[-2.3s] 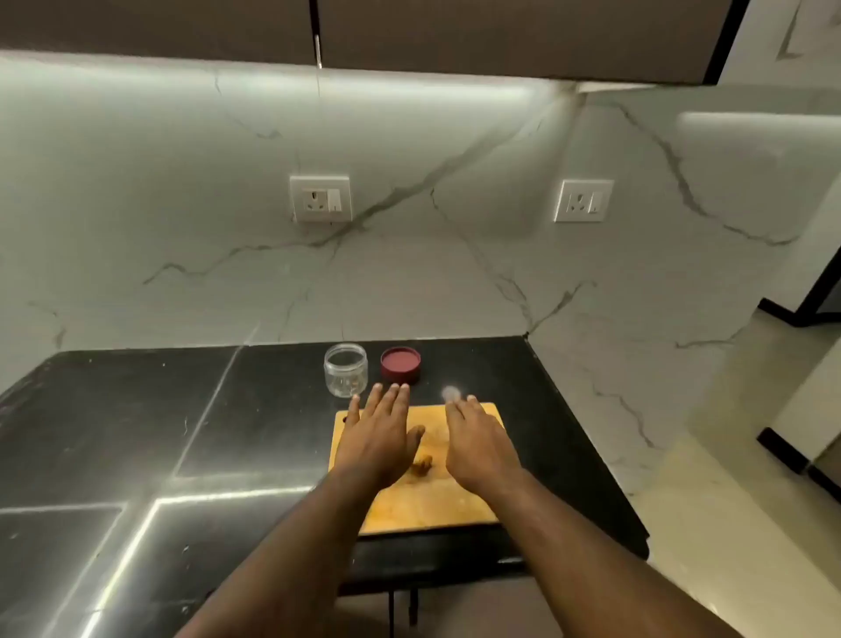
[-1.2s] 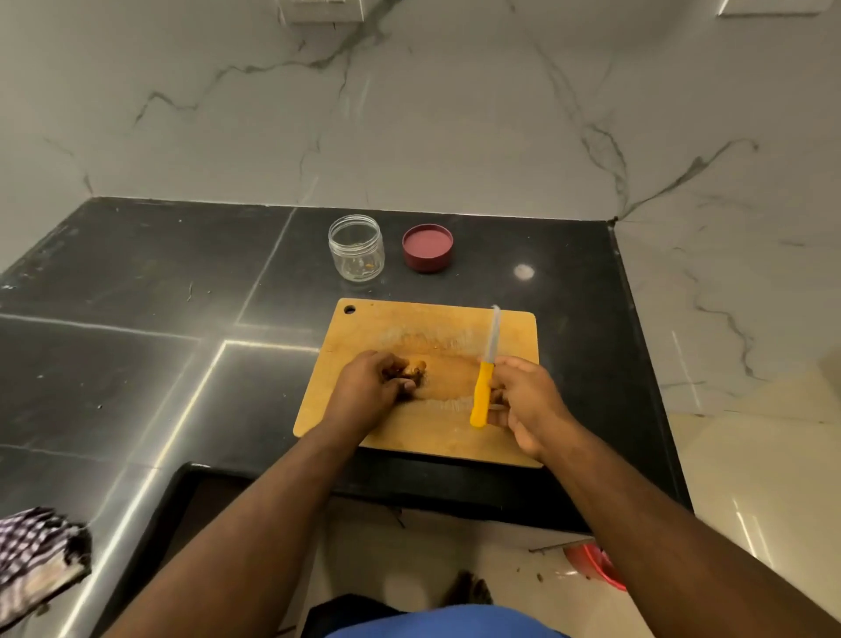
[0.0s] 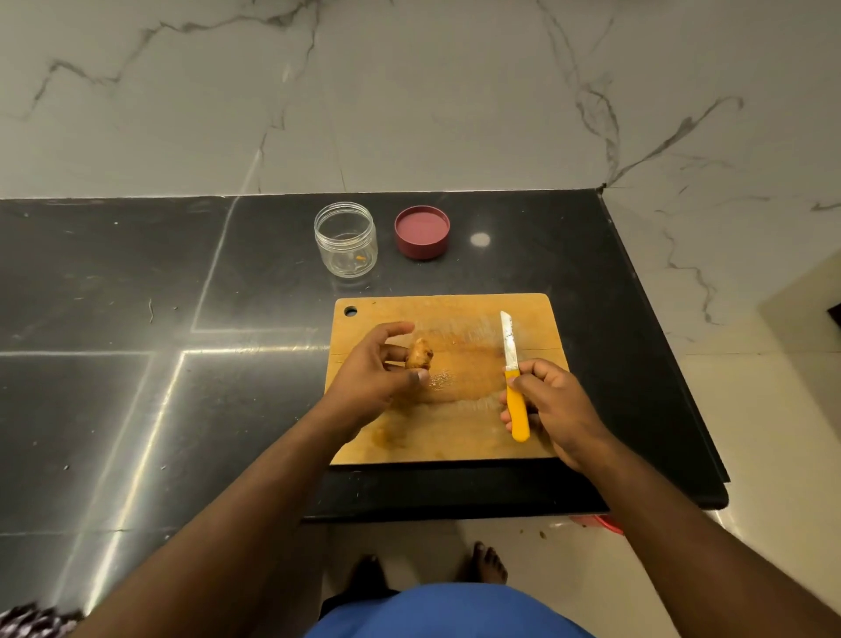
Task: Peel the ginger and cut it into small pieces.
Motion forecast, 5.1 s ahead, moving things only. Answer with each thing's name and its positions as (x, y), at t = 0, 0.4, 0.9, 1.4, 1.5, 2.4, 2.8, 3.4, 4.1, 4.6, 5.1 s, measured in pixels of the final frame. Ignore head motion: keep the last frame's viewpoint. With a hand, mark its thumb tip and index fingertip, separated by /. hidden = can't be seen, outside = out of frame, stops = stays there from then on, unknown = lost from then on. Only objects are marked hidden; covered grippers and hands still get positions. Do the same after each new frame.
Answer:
piece of ginger: (419, 354) (411, 356) (417, 345) (423, 336) (424, 336) (442, 342) (411, 356) stops
yellow-handled knife: (513, 375) (509, 376) (485, 380) (471, 377) (471, 379) (464, 388) (509, 355) (510, 347) (489, 369) (472, 392) (443, 374)
left hand: (428, 373)/(418, 336) (412, 374)/(412, 342) (414, 352)/(423, 330) (426, 349)/(418, 324) (428, 344)/(422, 327) (426, 338)/(432, 330) (404, 338)/(412, 339) (415, 363)/(409, 349) (420, 365)/(419, 346) (414, 358)/(412, 339) (418, 359)/(408, 344)
right hand: (514, 378)/(504, 378) (508, 380)/(498, 380) (484, 394)/(480, 349) (479, 392)/(469, 355) (478, 392)/(468, 358) (473, 400)/(456, 369) (512, 373)/(497, 336) (532, 374)/(506, 347) (490, 382)/(479, 351) (475, 404)/(466, 362) (464, 414)/(447, 367)

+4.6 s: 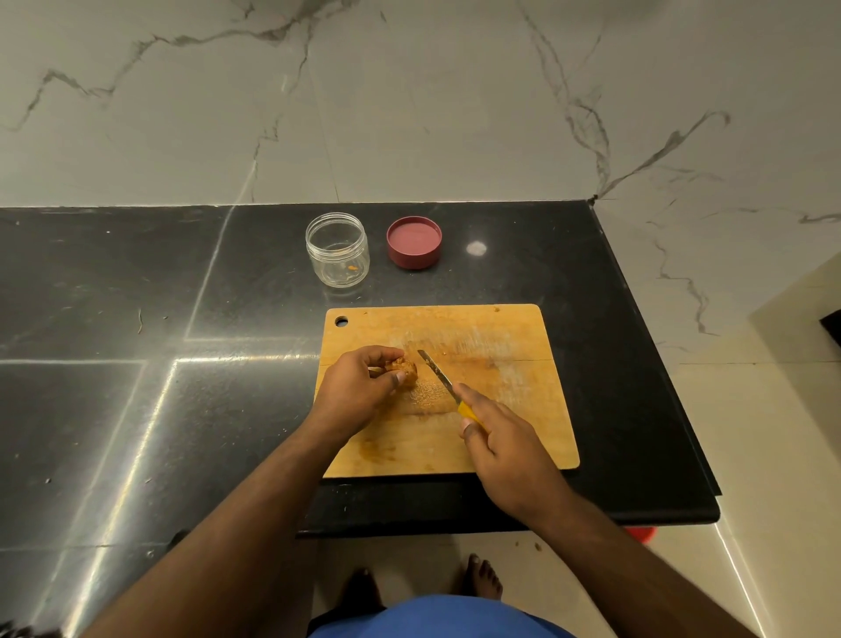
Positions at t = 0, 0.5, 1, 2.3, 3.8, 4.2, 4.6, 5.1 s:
piece of ginger: (403, 370) (404, 370) (414, 352) (416, 351) (406, 370) (416, 366) (431, 365) (405, 341)
yellow-handled knife: (461, 404) (432, 385) (457, 390) (442, 395) (510, 347) (480, 381) (468, 380) (507, 343)
left hand: (404, 369)/(402, 350) (408, 370)/(397, 355) (404, 359)/(401, 350) (403, 356)/(407, 352) (396, 365)/(401, 362) (409, 356)/(413, 355) (436, 342)/(431, 351) (406, 323)/(403, 329)
right hand: (464, 417)/(455, 374) (452, 426)/(436, 379) (465, 401)/(455, 367) (452, 406)/(435, 372) (513, 358)/(503, 323) (487, 391)/(475, 358) (474, 388)/(466, 353) (508, 354)/(501, 319)

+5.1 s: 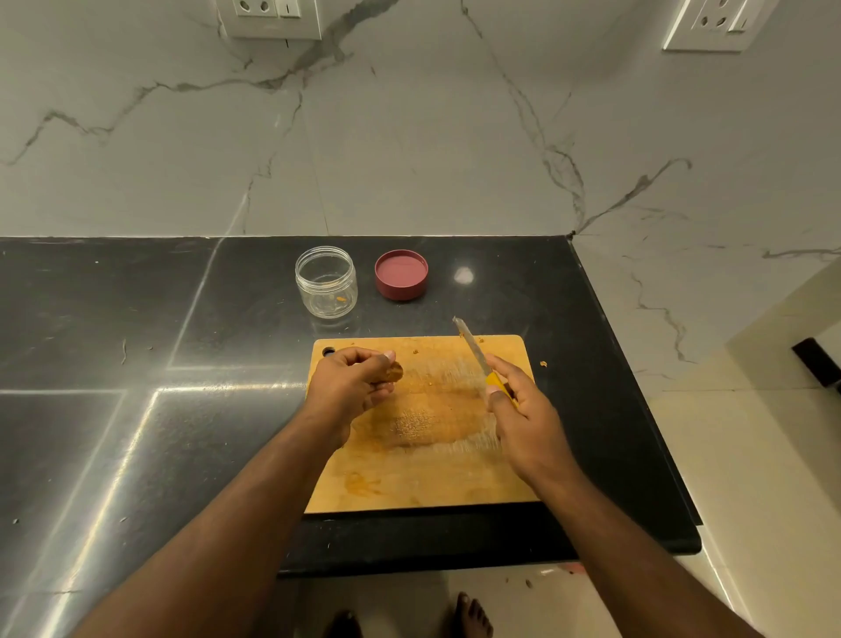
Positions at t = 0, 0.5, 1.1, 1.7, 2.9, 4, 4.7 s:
piece of ginger: (392, 372) hidden hidden hidden (396, 381) (404, 364) (409, 363)
yellow-handled knife: (490, 375) (470, 367) (475, 372) (460, 377) (440, 412) (436, 405) (428, 406)
left hand: (393, 355)/(390, 361) (425, 376)/(409, 327) (435, 378)/(423, 324) (408, 371)/(402, 368) (395, 390)/(390, 366) (400, 369)/(396, 358) (393, 371)/(396, 358)
right hand: (492, 386)/(485, 351) (470, 378)/(463, 345) (477, 382)/(469, 348) (469, 395)/(450, 362) (448, 423)/(440, 379) (442, 417)/(432, 373) (435, 419)/(421, 377)

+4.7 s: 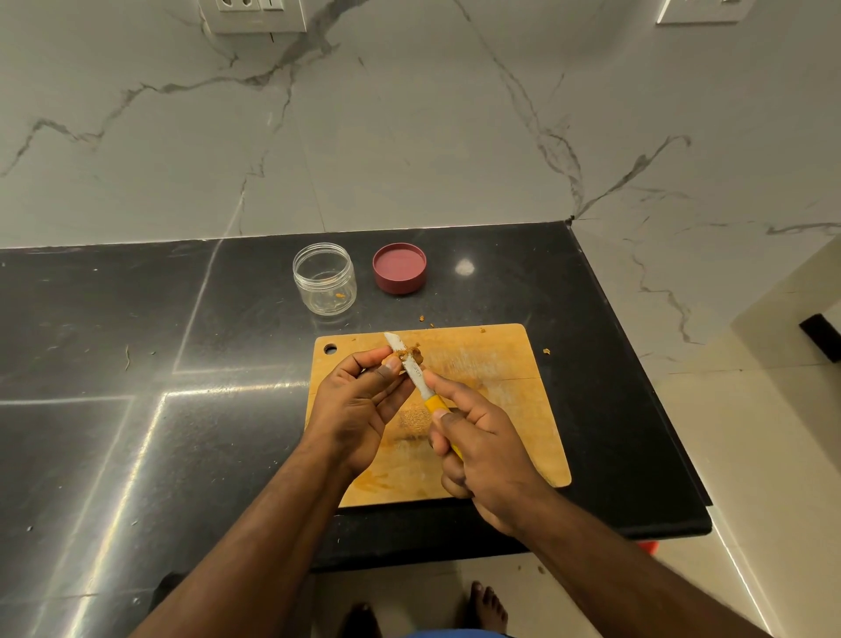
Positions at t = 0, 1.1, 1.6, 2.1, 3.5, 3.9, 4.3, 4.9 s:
piece of ginger: (410, 357) (415, 361) (401, 383) (384, 399) (388, 398) (397, 385) (395, 381) (400, 378)
yellow-handled knife: (431, 399) (425, 400) (485, 298) (463, 370) (475, 408) (452, 415) (440, 415) (448, 414)
left hand: (395, 364)/(397, 352) (395, 364)/(399, 362) (397, 388)/(392, 374) (376, 389)/(375, 383) (392, 408)/(391, 382) (391, 394)/(391, 376) (390, 392)/(396, 371) (394, 390)/(404, 371)
right hand: (438, 410)/(422, 370) (436, 411)/(417, 375) (500, 347)/(487, 304) (470, 386)/(451, 352) (479, 423)/(471, 391) (461, 426)/(450, 393) (450, 428)/(436, 394) (459, 424)/(439, 388)

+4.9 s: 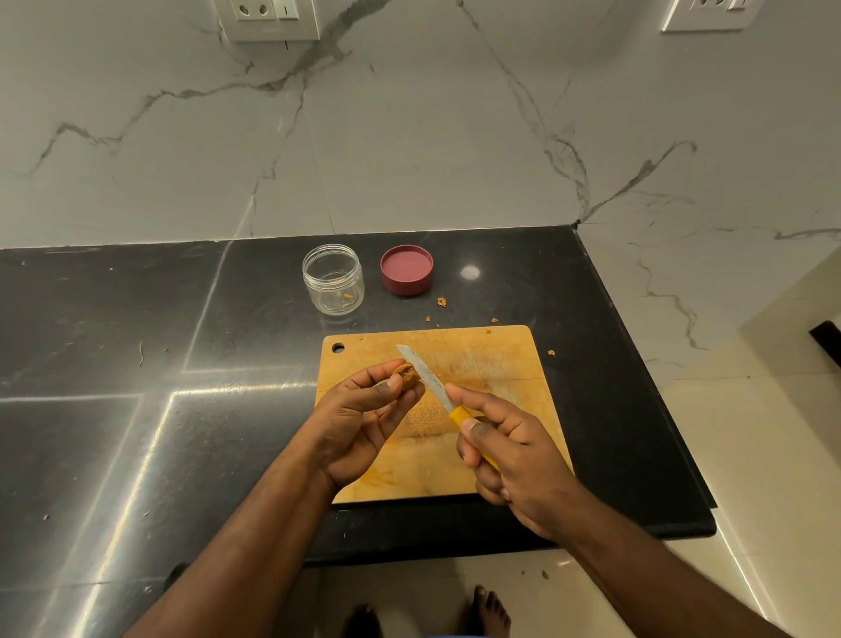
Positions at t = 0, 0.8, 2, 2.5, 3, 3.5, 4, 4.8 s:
yellow-handled knife: (453, 410) (457, 406) (445, 406) (435, 408) (494, 372) (512, 364) (471, 414) (446, 404)
left hand: (400, 386)/(411, 369) (402, 382)/(407, 366) (402, 373)/(404, 357) (396, 370)/(400, 358) (399, 378)/(400, 361) (398, 389)/(403, 373) (407, 390)/(404, 375) (394, 375)/(409, 358)
right hand: (464, 421)/(445, 385) (467, 414)/(445, 382) (454, 416)/(437, 381) (445, 415)/(424, 382) (505, 379)/(491, 350) (518, 381)/(500, 341) (474, 431)/(460, 387) (455, 416)/(440, 376)

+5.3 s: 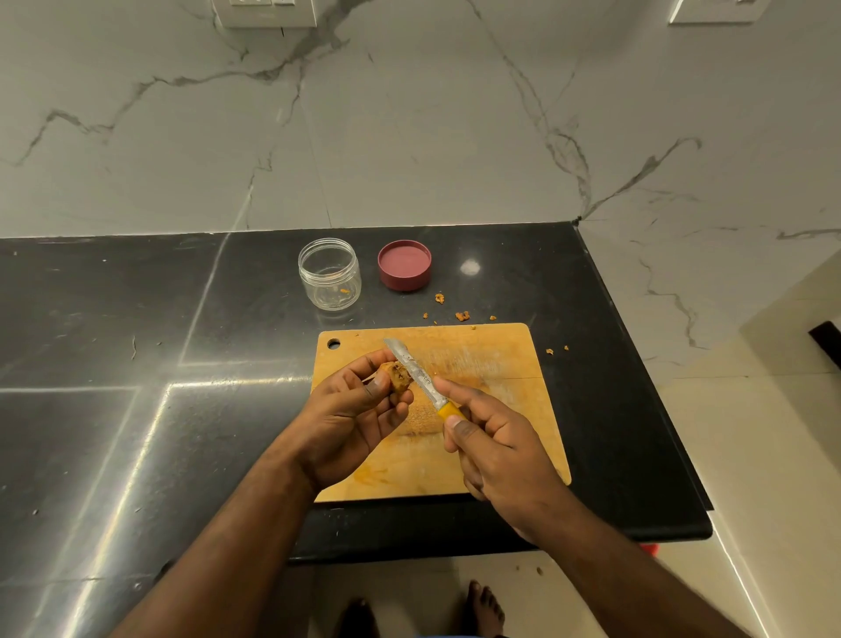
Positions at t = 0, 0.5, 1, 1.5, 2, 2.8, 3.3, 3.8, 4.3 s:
piece of ginger: (396, 376) (394, 377) (394, 370) (398, 365) (394, 368) (387, 363) (391, 350) (389, 348) (382, 341)
yellow-handled knife: (443, 408) (440, 405) (429, 404) (442, 392) (441, 396) (429, 397) (440, 380) (430, 386) (433, 380)
left hand: (394, 377)/(410, 354) (391, 374)/(411, 350) (390, 366)/(409, 341) (394, 361)/(411, 338) (394, 373)/(410, 341) (386, 364)/(402, 332) (388, 353)/(404, 323) stops
right hand: (452, 418)/(434, 378) (450, 416)/(430, 379) (436, 412)/(415, 374) (449, 400)/(432, 358) (444, 408)/(428, 361) (437, 403)/(416, 367) (445, 388)/(429, 347) (438, 394)/(421, 354) (442, 389)/(418, 357)

